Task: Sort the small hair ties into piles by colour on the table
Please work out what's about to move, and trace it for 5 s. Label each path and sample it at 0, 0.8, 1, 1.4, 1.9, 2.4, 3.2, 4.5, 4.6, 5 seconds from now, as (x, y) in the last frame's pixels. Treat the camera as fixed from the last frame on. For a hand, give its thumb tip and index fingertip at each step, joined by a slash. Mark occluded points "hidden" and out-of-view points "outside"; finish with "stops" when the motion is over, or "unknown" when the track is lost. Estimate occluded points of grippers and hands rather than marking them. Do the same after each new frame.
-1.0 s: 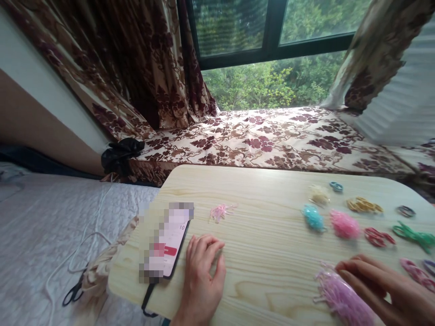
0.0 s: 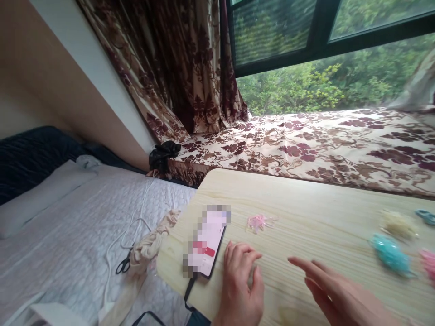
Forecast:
small pale pink-purple hair tie: hidden (272, 242) (272, 241) (274, 243) (278, 246) (285, 241) (285, 243) (285, 247) stops
right hand: (305, 278)/(283, 260) (288, 241)/(275, 242) (287, 243)/(272, 241) (286, 236)/(271, 231) (278, 243)/(281, 249) (285, 237)/(289, 250) (293, 249)/(295, 252) outside outside outside

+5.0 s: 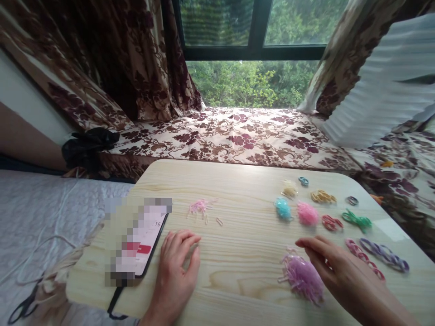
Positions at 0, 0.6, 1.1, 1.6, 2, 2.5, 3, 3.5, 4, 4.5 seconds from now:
right hand: (302, 248)/(293, 247) (224, 221)/(225, 226) (222, 217)/(225, 227) (228, 220)/(234, 232) (298, 254)/(303, 259) (320, 258)/(310, 259) (307, 253)/(296, 258) (297, 250)/(304, 262) (300, 241)/(304, 251) (290, 245)/(302, 260)

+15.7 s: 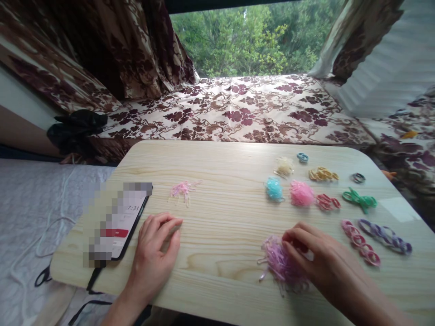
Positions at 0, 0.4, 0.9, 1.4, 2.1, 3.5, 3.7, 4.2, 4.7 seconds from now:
right hand: (287, 238)/(288, 250) (295, 235)/(295, 245) (296, 228)/(282, 226) (301, 233)/(298, 238) (305, 236)/(310, 248) (333, 226)/(325, 233) (322, 195)/(319, 203) (328, 235)/(322, 231) (304, 236)/(291, 233)

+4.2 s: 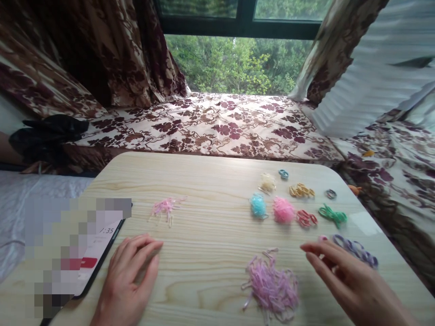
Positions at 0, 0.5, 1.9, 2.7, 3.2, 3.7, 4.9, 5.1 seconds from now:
right hand: (306, 253)/(301, 248) (284, 254)/(273, 251) (265, 295)/(275, 295) (300, 293)/(294, 283) (299, 301)/(291, 290) (295, 292)/(291, 283) (284, 295)/(287, 291) (266, 263)/(262, 246)

